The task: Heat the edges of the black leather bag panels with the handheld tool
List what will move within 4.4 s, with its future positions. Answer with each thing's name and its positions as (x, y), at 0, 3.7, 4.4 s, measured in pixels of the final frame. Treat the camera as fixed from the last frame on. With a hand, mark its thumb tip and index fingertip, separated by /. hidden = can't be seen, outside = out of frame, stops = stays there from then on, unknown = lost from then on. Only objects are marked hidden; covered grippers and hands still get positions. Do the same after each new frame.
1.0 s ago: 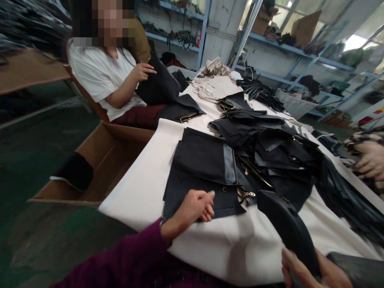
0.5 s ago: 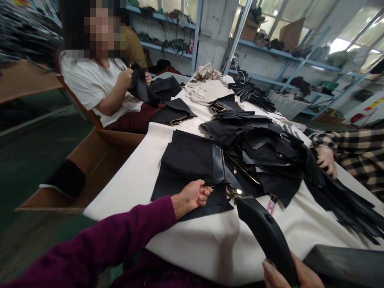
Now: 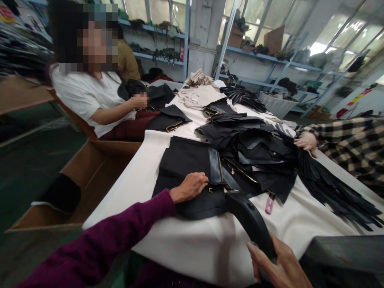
stack of black zippered bag panels: (189, 174) (169, 183) (170, 181)
left hand: (211, 184)/(210, 185) (189, 205)/(194, 196) (191, 209)/(199, 201)

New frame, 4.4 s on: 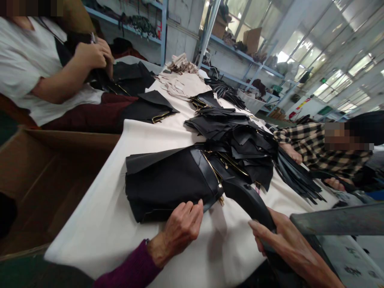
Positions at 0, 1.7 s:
black handheld heating tool: (254, 208) (227, 181)
stack of black zippered bag panels: (171, 182) (177, 200)
left hand: (197, 211)/(204, 201) (187, 167)/(187, 159)
right hand: (250, 219)/(255, 232) (221, 185)/(226, 191)

